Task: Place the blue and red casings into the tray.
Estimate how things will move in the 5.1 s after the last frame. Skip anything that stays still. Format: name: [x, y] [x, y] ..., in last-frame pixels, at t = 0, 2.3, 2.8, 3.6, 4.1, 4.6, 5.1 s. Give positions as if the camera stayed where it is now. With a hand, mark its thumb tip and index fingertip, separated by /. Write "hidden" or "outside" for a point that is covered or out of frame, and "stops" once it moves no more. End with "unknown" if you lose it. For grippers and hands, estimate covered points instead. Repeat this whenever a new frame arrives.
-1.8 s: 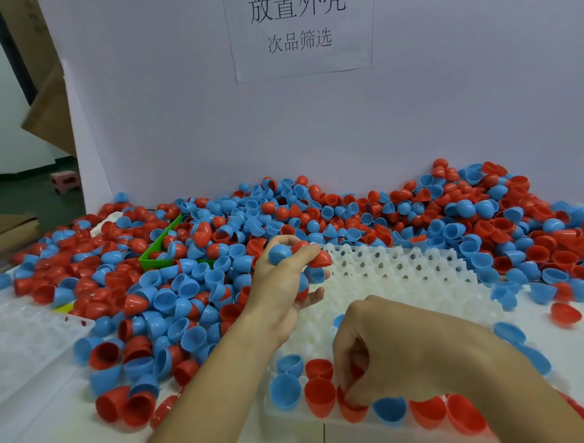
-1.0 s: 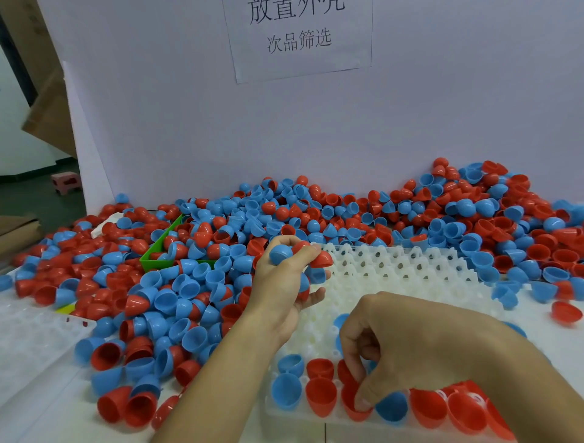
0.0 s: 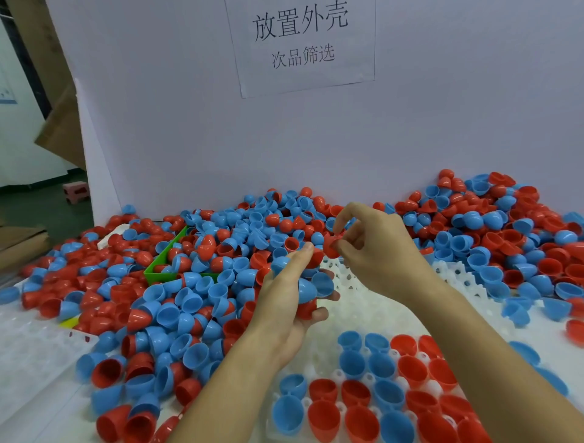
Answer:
small handful of red and blue casings: [303, 279] [286, 280] [291, 275] [284, 280] [267, 279] [278, 280] [296, 280]
red casing: [333, 247] [324, 362] stops
blue casing: hidden hidden [310, 272] [315, 262] [296, 358] stops
blue casing: hidden hidden hidden [313, 243] [294, 336] [298, 335] [298, 335]
blue casing: hidden hidden hidden hidden hidden [289, 269] [314, 279]
left hand: [318, 243]/[325, 252] [290, 241]/[299, 249] [310, 247]/[306, 246] [304, 245]/[306, 249] [273, 246]/[271, 262] [281, 230]/[292, 247] [310, 256]/[320, 259]
right hand: [337, 238]/[332, 228] [313, 351]/[317, 339] [313, 251]/[316, 277] [314, 249]/[313, 242] [296, 337]/[300, 324] [299, 322]/[310, 327] [310, 276]/[296, 260]

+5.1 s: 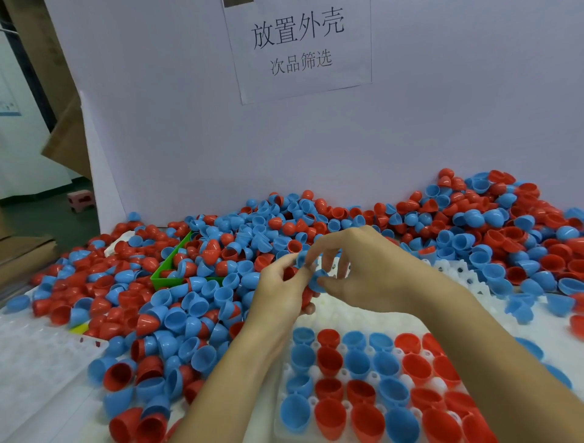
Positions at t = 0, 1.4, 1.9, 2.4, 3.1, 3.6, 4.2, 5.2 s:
small handful of red and blue casings: [300, 281] [304, 288] [317, 285] hidden hidden hidden hidden hidden
blue casing: [318, 280] [506, 327] stops
blue casing: [306, 260] [487, 310] [488, 309] stops
red casing: hidden hidden hidden [376, 295] [385, 301] [466, 278] [477, 320] [479, 327]
red casing: hidden hidden hidden [357, 316] [401, 296] [458, 263] [463, 307] [463, 307]
left hand: [313, 258]/[323, 261] [322, 268]/[325, 268] [317, 272]/[337, 264] [379, 293]/[360, 293] [377, 307]/[386, 279] [355, 274]/[356, 269] [329, 273]/[337, 265] [311, 277]/[330, 271]
right hand: [313, 277]/[299, 262] [494, 318]/[481, 311] [505, 309]/[483, 311] [386, 302]/[379, 289] [382, 301]/[382, 307] [457, 269]/[447, 270] [485, 316]/[467, 311] [470, 307]/[455, 305]

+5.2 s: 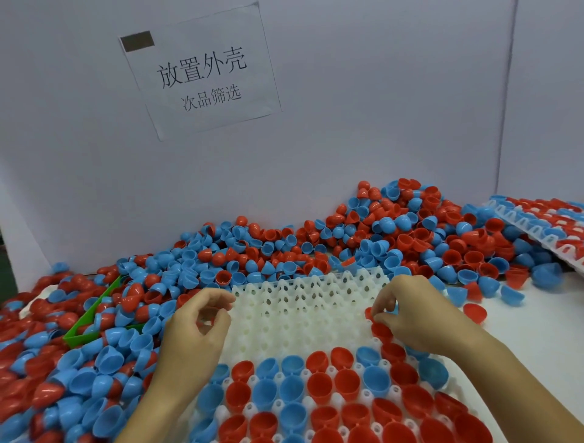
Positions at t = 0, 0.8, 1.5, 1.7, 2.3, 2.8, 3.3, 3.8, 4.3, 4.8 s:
large handful of red and blue casings: hidden hidden hidden hidden [274, 228] [259, 207] [201, 224] [172, 235] [209, 225] [210, 232]
red casing: hidden hidden hidden hidden hidden hidden hidden hidden [263, 232] [260, 216]
left hand: [223, 311]/[238, 302] [306, 249]/[286, 219] [307, 260]/[284, 225] [307, 261]/[286, 227] [287, 249]/[284, 228] [274, 210]/[265, 193] [218, 219]/[203, 203] [184, 225]/[170, 212] [215, 217]/[222, 203] [213, 224]/[222, 208]
right hand: [378, 313]/[367, 313] [387, 284]/[375, 281] [390, 283]/[377, 279] [389, 284]/[376, 281] [388, 281]/[378, 278] [389, 284]/[375, 281] [387, 290]/[372, 285] [325, 238]/[306, 232] [243, 232]/[254, 219] [247, 212]/[243, 204]

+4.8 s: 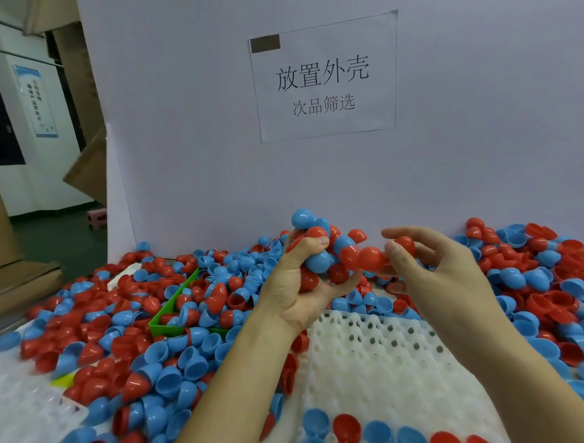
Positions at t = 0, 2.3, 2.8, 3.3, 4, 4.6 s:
large handful of red and blue casings: [324, 250] hidden [290, 259] [285, 314] [293, 325] [300, 324]
red casing: [370, 259] [306, 300] [391, 301] [532, 389] [507, 428] hidden
red casing: [403, 247] [310, 278] [383, 279] [505, 358] [482, 394] hidden
right hand: [386, 239]/[383, 228] [300, 284]/[316, 264] [377, 283]/[382, 297] [509, 364]/[499, 373] [509, 415]/[496, 407] [368, 303]/[363, 288]

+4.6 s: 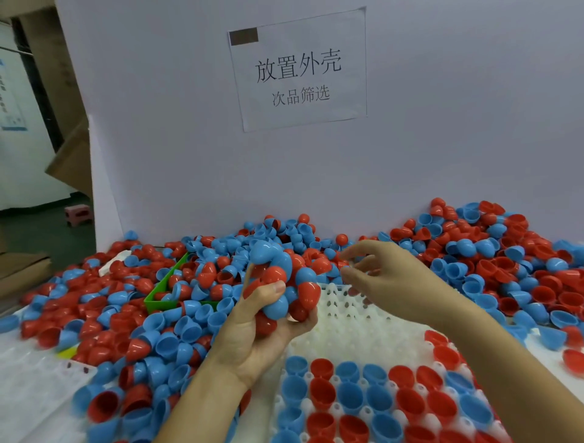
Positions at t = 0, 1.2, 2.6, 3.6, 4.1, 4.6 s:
large handful of red and blue casings: [280, 284] [283, 286] [280, 290] [282, 290] [289, 291] [306, 293]
red casing: hidden [330, 265] [292, 278] [408, 296] [420, 355] [425, 356]
red casing: hidden [341, 245] [285, 261] [404, 279] [411, 337] [415, 337]
left hand: [297, 292]/[290, 255] [298, 298]/[293, 259] [302, 287]/[280, 259] [307, 292]/[282, 259] [306, 293]/[285, 258] [328, 307]/[312, 260]
right hand: [337, 266]/[334, 255] [341, 235]/[339, 225] [314, 281]/[288, 236] [409, 287]/[385, 262] [423, 338]/[383, 312] [349, 284]/[340, 278]

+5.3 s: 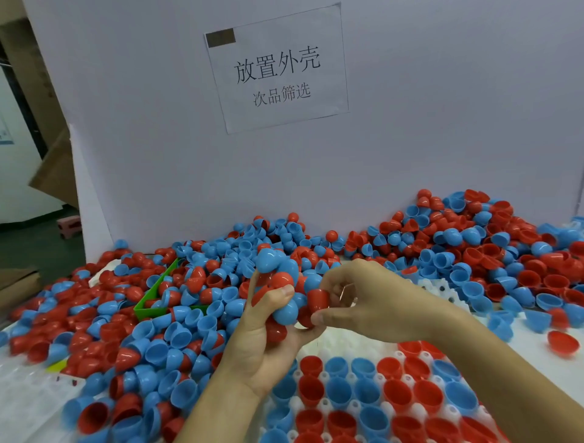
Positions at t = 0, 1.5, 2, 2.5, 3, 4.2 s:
large handful of red and blue casings: [286, 292] [275, 293] [260, 290] [247, 286] [239, 285] [263, 291]
red casing: [318, 301] [322, 334] [401, 299] [384, 344] stops
red casing: [308, 317] [320, 317] [391, 284] [376, 328] hidden hidden
blue casing: hidden hidden [333, 324] [333, 324] [333, 325] [361, 343]
blue casing: hidden hidden [312, 315] [312, 315] [312, 315] [352, 327]
left hand: [303, 298]/[299, 261] [297, 293]/[279, 259] [272, 281]/[261, 261] [259, 274]/[250, 251] [251, 271]/[244, 252] [279, 283]/[271, 256]
right hand: [305, 315]/[317, 313] [313, 321]/[294, 314] [388, 291]/[391, 292] [385, 332]/[373, 329] [327, 314]/[302, 304] [349, 328]/[347, 322]

